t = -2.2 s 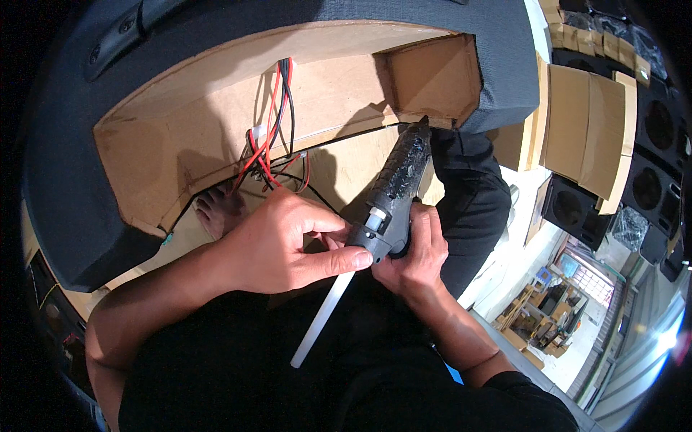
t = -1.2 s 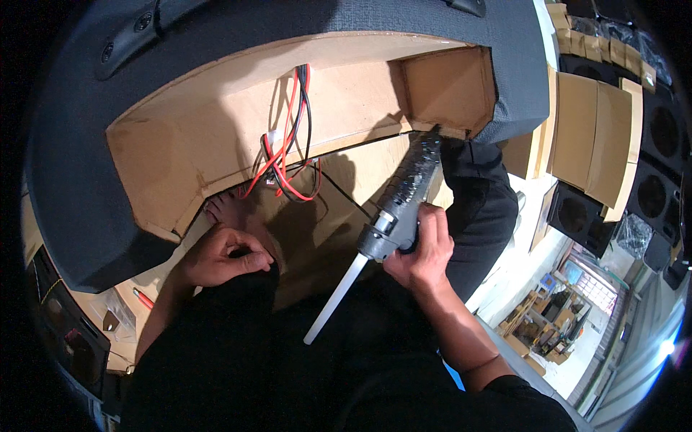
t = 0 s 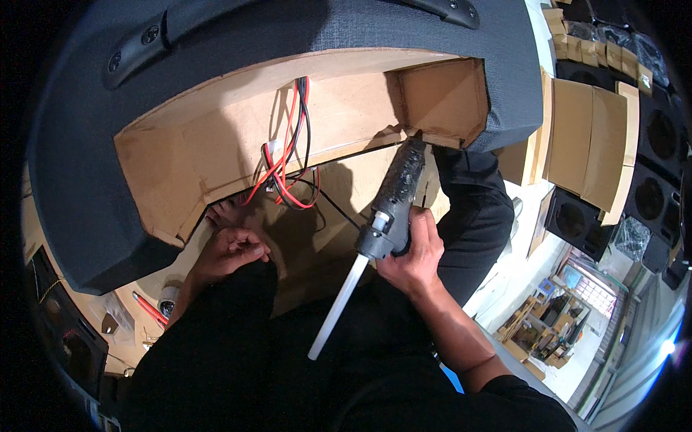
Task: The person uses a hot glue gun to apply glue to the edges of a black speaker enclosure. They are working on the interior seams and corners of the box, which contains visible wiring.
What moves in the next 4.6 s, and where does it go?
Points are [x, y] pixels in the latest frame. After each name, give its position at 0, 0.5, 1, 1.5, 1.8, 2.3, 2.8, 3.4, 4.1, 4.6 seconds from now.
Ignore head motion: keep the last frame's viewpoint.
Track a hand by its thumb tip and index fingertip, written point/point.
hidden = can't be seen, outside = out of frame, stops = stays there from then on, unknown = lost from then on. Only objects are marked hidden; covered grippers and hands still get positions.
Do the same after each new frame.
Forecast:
black hot glue gun: [390, 207] [394, 210] [393, 229] [392, 184] [387, 201] [423, 192] [435, 254] [421, 236] [265, 180] [262, 173]
bundle of long red and black wires: [294, 132] [294, 132] [294, 132] [294, 132] [294, 132] [294, 132] [279, 125] [214, 142] [307, 22] [312, 21]
left hand: [261, 250]/[265, 252] [262, 251]/[268, 252] [269, 256]/[273, 257] [251, 197]/[260, 201] [237, 254]/[246, 255] [129, 343]/[138, 334] [317, 136]/[298, 116] [216, 195]/[175, 212] outside outside
right hand: [383, 245]/[402, 206] [383, 244]/[404, 209] [382, 261]/[402, 229] [373, 238]/[385, 214] [379, 242]/[384, 219] [404, 256]/[393, 201] [407, 308]/[409, 257] [405, 289]/[401, 237] [337, 201]/[298, 160] [316, 172]/[295, 150]

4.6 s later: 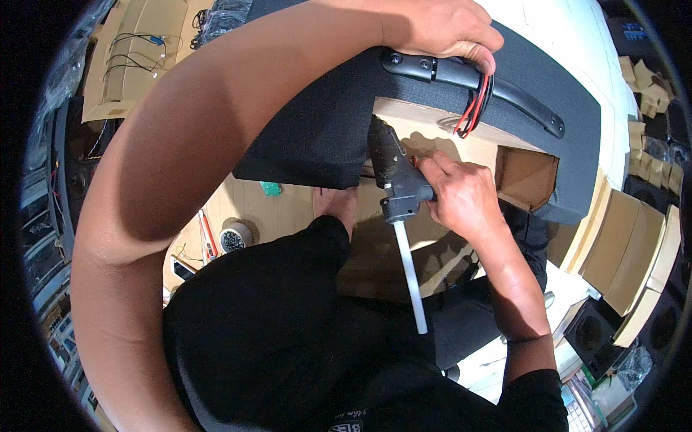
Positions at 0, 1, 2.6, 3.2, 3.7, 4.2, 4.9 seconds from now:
black hot glue gun: [397, 175] [397, 171] [404, 174] [472, 190] [419, 180] [446, 181] [457, 181]
bundle of long red and black wires: [480, 99] [474, 100] [474, 103] [474, 105] [466, 100] [462, 99] [455, 94]
left hand: [489, 71]/[472, 48] [482, 66]/[463, 43] [481, 64]/[467, 47] [480, 66]/[468, 51] [467, 56]/[454, 44] [466, 54]/[453, 41] [458, 47]/[444, 31]
right hand: [432, 192]/[428, 170] [435, 169]/[431, 162] [443, 175]/[440, 167] [484, 218]/[489, 206] [449, 208]/[451, 193] [462, 212]/[470, 197] [456, 222]/[478, 200]

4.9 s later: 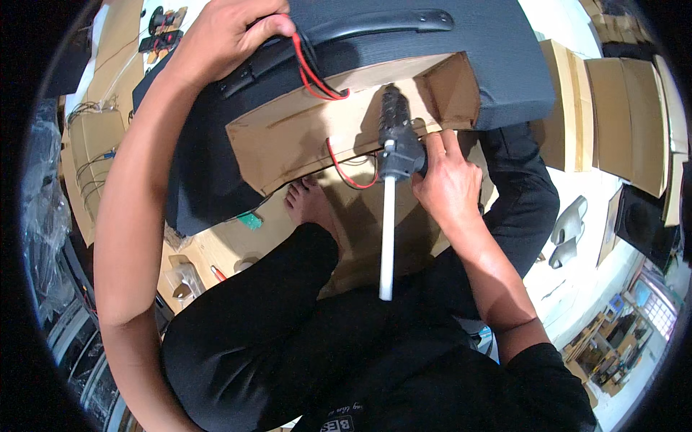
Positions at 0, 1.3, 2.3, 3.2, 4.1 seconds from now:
black hot glue gun: [398, 135] [390, 130] [359, 166] [457, 161] [312, 167]
bundle of long red and black wires: [310, 67] [297, 68] [332, 60] [390, 56] [311, 63]
left hand: [290, 26]/[273, 21] [289, 31]/[268, 25] [312, 24]/[297, 23] [318, 179]/[303, 176] [293, 25]/[274, 18]
right hand: [420, 175]/[429, 143] [400, 175]/[422, 153] [384, 195]/[385, 163] [447, 209]/[448, 185] [299, 232]/[288, 201]

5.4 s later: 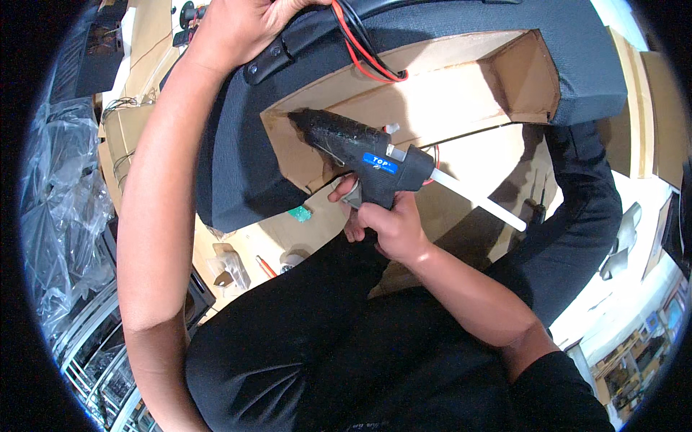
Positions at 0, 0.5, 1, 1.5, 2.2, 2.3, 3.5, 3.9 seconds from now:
black hot glue gun: [365, 154] [363, 156] [365, 154] [366, 152] [373, 149] [373, 147] [392, 139] [373, 142]
bundle of long red and black wires: [358, 45] [355, 46] [357, 46] [365, 50] [372, 46] [374, 48] [396, 33] [371, 40]
right hand: [354, 211]/[344, 189] [355, 219]/[344, 191] [357, 214]/[346, 188] [356, 218]/[346, 193] [361, 207]/[355, 182] [362, 201]/[359, 180] [377, 192]/[373, 188] [365, 192]/[359, 183]

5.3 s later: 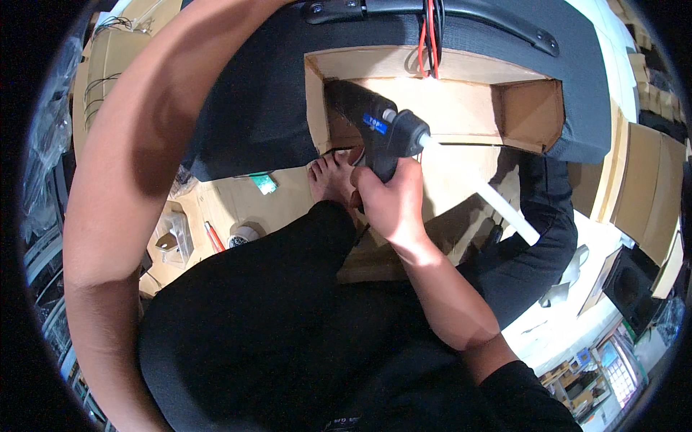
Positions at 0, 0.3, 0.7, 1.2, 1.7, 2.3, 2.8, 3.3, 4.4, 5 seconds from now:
black hot glue gun: [374, 121] [372, 116] [380, 124] [385, 167] [385, 155] [390, 124] [409, 197] [379, 207] [382, 201] [385, 192]
bundle of long red and black wires: [430, 36] [428, 40] [425, 45] [427, 50] [425, 51] [422, 52] [408, 43] [388, 39] [396, 41] [401, 47]
right hand: [363, 171]/[362, 163] [358, 166]/[354, 157] [368, 175]/[366, 180] [374, 211]/[373, 205] [369, 208]/[364, 195] [356, 180]/[355, 157] [378, 252]/[374, 212] [370, 265]/[359, 226] [377, 259]/[362, 210] [377, 255]/[360, 223]

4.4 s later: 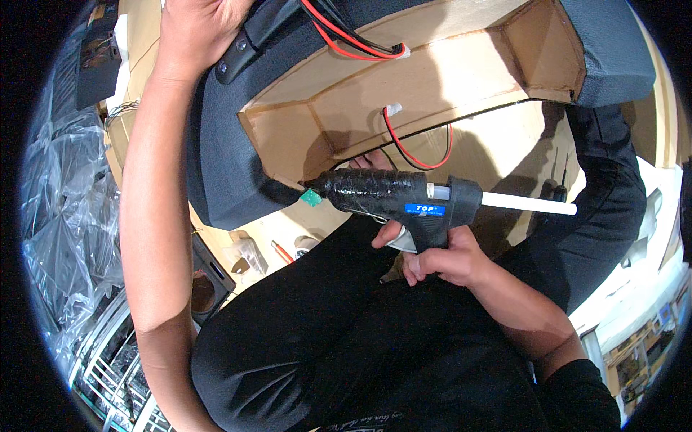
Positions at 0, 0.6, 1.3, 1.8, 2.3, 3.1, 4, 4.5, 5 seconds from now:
black hot glue gun: [405, 200] [407, 190] [510, 223] [483, 221] [499, 208] [503, 179] [600, 236] [599, 238] [602, 242]
bundle of long red and black wires: [346, 32] [351, 38] [325, 17] outside outside stops
short red and black wire with white connector: [412, 160] [412, 160] [412, 160] [412, 160] [412, 160] [412, 160] [444, 129] [425, 144] [422, 147]
left hand: outside outside outside outside outside outside [438, 144]/[433, 111] [374, 154]/[374, 141] [390, 164]/[386, 158]
right hand: [411, 262]/[386, 215] [409, 258]/[388, 227] [491, 296]/[467, 251] [470, 281]/[452, 251] [483, 275]/[461, 241] [487, 240]/[470, 206] [563, 282]/[568, 253] [561, 293]/[564, 259] [563, 296]/[567, 257]

